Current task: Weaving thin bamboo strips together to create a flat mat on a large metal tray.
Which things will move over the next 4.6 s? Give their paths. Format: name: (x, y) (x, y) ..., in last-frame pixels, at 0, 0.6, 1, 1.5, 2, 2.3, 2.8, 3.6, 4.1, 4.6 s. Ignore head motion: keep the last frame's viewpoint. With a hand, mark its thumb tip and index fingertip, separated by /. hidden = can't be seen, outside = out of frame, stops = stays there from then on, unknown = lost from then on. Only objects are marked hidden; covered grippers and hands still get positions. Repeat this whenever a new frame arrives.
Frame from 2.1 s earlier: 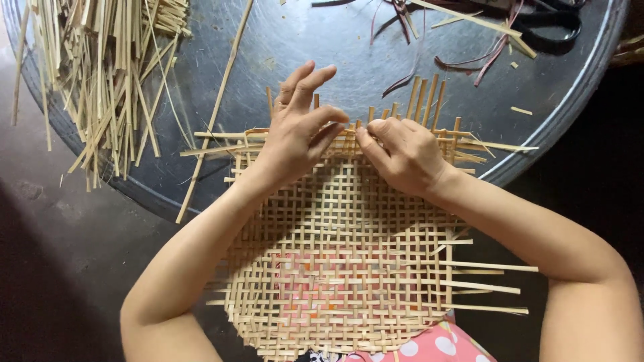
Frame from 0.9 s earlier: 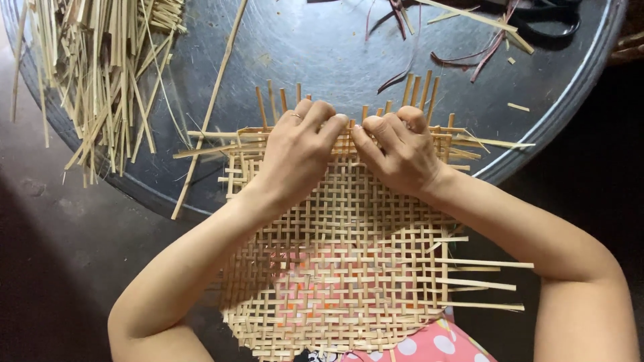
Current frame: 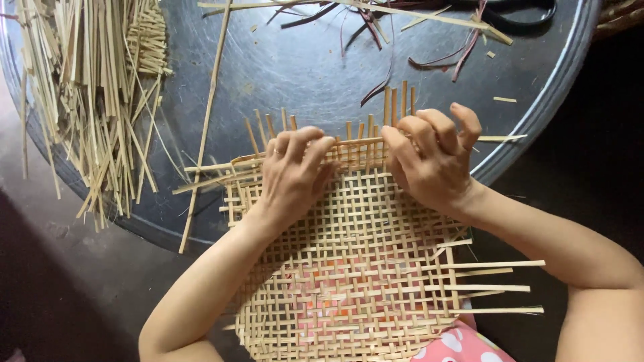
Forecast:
left hand: (335, 160)/(332, 141) (367, 162)/(365, 132) (378, 158)/(368, 138) (379, 160)/(369, 149) (372, 160)/(369, 148) (333, 141)/(348, 130) (323, 146)/(331, 141) (323, 151)/(331, 153) (319, 149)/(329, 145) (320, 148)/(325, 148)
right hand: (392, 139)/(389, 134) (394, 143)/(388, 133) (397, 143)/(387, 140) (395, 145)/(393, 150) (394, 143)/(395, 151) (398, 145)/(396, 148) (393, 149)/(390, 149) (331, 146)/(340, 141) (327, 155)/(334, 147) (332, 151)/(331, 140)

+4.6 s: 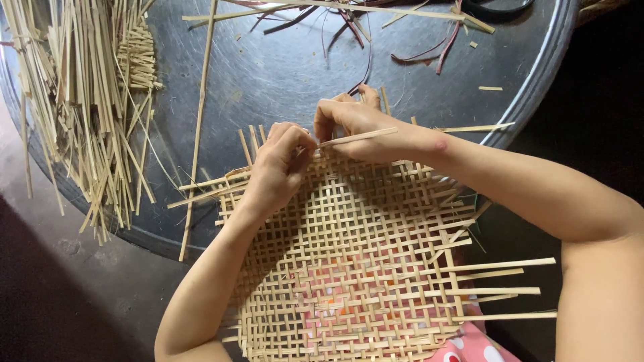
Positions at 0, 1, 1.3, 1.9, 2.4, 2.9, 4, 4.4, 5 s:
left hand: (309, 151)/(312, 151) (317, 154)/(317, 157) (317, 157)/(320, 157) (319, 156)/(317, 157) (321, 158)/(320, 158) (315, 159)/(315, 165) (314, 152)/(315, 153) (320, 155)/(320, 154) (313, 151)/(314, 154)
right hand: (322, 153)/(320, 142) (338, 154)/(325, 145) (343, 154)/(321, 146) (344, 153)/(327, 148) (342, 157)/(325, 151) (357, 137)/(339, 128) (334, 149)/(337, 155) stops

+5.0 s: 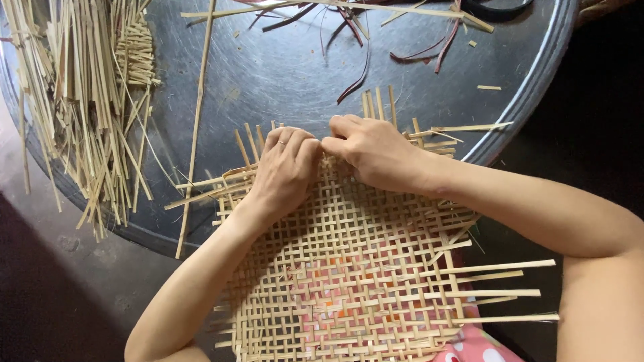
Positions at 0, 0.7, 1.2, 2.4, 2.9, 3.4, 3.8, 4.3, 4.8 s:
left hand: (313, 150)/(314, 153) (322, 167)/(309, 150) (321, 169)/(310, 149) (329, 146)/(330, 141) (324, 151)/(331, 151) (326, 151)/(330, 151) (325, 149)/(328, 148) stops
right hand: (336, 149)/(336, 153) (335, 144)/(337, 152) (327, 155)/(338, 151) (372, 127)/(367, 125) (355, 124)/(353, 115) (341, 142)/(344, 140) (346, 143)/(352, 143) (337, 147)/(336, 123) (331, 141)/(345, 134)

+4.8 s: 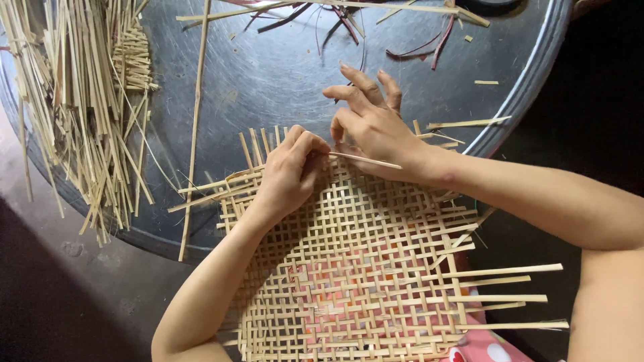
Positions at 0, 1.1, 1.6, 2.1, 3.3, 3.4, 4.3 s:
left hand: (320, 157)/(323, 152) (327, 151)/(326, 146) (320, 149)/(323, 144) (321, 154)/(319, 157) (329, 143)/(327, 142) (328, 142)/(327, 143) (341, 147)/(351, 141)
right hand: (328, 146)/(342, 139) (360, 174)/(352, 163) (354, 140)/(359, 141) (349, 145)/(357, 147) (348, 149)/(355, 149) (350, 150)/(357, 151) (389, 133)/(393, 135)

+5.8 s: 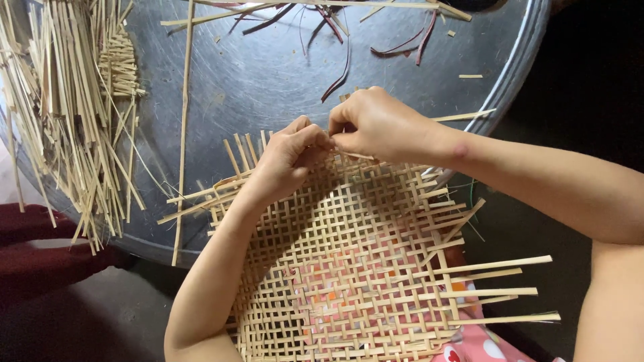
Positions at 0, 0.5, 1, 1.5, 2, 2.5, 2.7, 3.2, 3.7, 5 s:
left hand: (328, 149)/(329, 150) (328, 151)/(330, 149) (324, 151)/(328, 149) (322, 148)/(327, 145) (325, 147)/(328, 143) (326, 149)/(329, 139) (327, 153)/(332, 130) (324, 153)/(327, 125) (330, 160)/(326, 156) (339, 156)/(346, 144)
right hand: (337, 141)/(336, 149) (338, 141)/(332, 145) (339, 142)/(328, 143) (349, 152)/(341, 155) (351, 157)/(338, 148) (349, 138)/(353, 139) (347, 145)/(349, 143) (350, 147)/(350, 145) (349, 148)/(350, 148) (368, 141)/(362, 135)

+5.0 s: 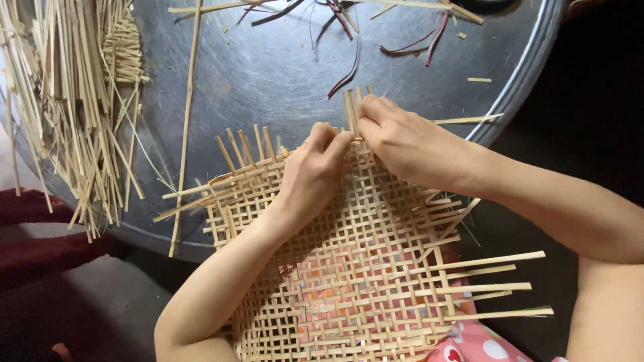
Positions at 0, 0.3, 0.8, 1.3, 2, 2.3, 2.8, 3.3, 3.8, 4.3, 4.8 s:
left hand: (344, 151)/(351, 140) (336, 148)/(342, 144) (341, 146)/(346, 145) (344, 144)/(343, 143) (342, 150)/(346, 140) (358, 169)/(351, 138) (361, 173)/(347, 140) (350, 164)/(348, 143) (356, 144)/(366, 129) (361, 139)/(366, 132) (351, 143)/(361, 136)
right hand: (373, 137)/(367, 130) (348, 102)/(348, 93) (357, 114)/(353, 116) (392, 164)/(388, 162) (357, 122)/(361, 113) (363, 136)/(370, 136) (364, 139)/(364, 138) (380, 133)/(385, 128) (385, 128)/(387, 127) (397, 129)/(388, 127) (354, 96)/(365, 89)

